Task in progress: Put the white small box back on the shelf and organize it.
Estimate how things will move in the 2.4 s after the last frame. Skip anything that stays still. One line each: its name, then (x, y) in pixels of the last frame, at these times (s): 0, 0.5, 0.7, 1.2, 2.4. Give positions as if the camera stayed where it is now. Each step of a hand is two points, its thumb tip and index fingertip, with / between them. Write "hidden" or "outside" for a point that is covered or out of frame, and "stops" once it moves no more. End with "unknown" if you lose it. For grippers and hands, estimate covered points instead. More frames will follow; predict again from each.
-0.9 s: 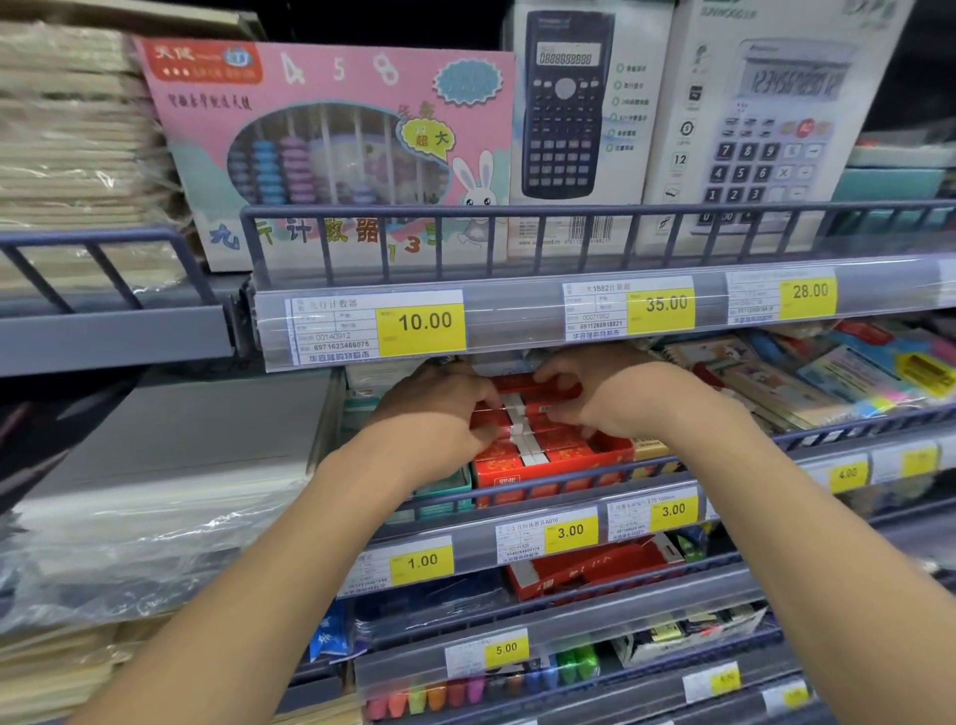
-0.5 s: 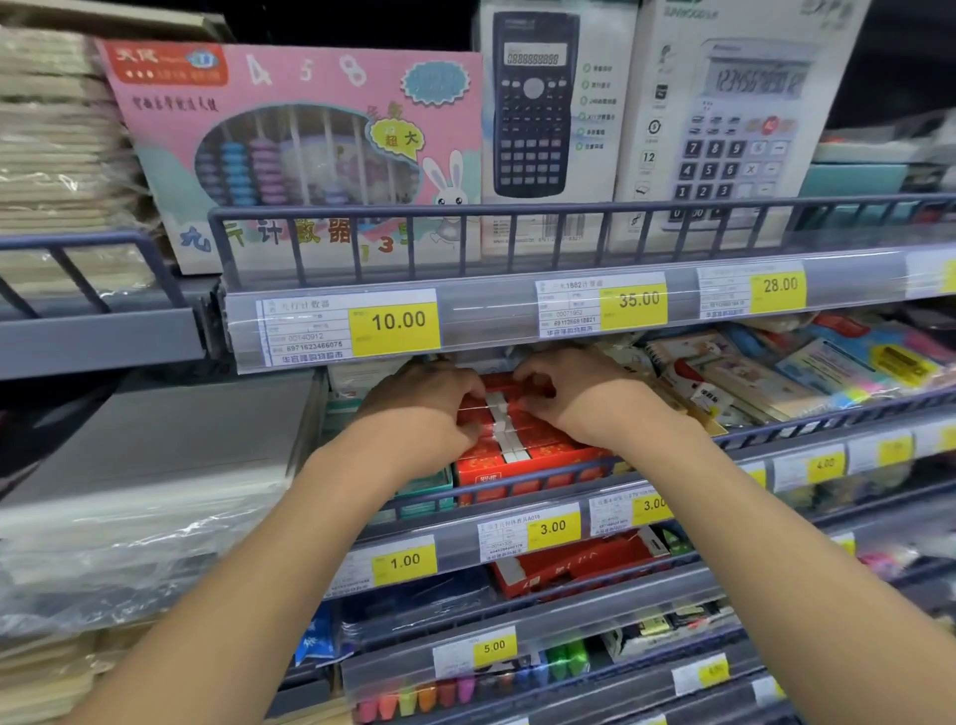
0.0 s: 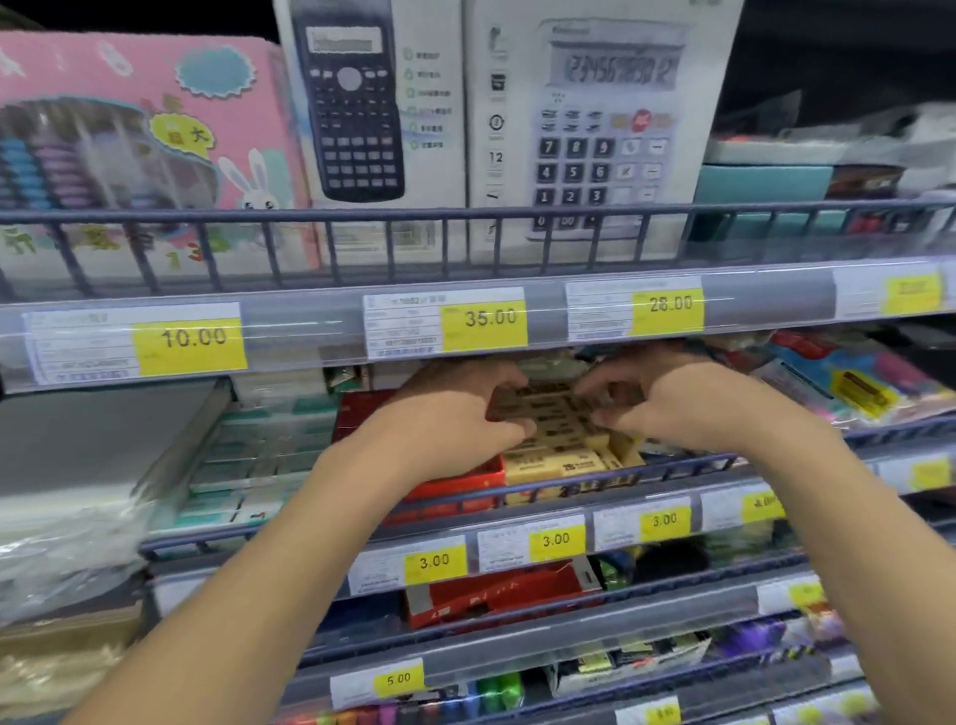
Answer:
yellow 2B eraser: (550, 465) (550, 465) (569, 465) stops
left hand: (536, 421)/(530, 378) (552, 437)/(540, 421) (544, 460)/(541, 415) (542, 461)/(543, 417) (547, 462)/(537, 445)
right hand: (587, 412)/(567, 389) (587, 435)/(556, 410) (613, 415)/(573, 387) (608, 418)/(578, 393) (569, 443)/(541, 430)

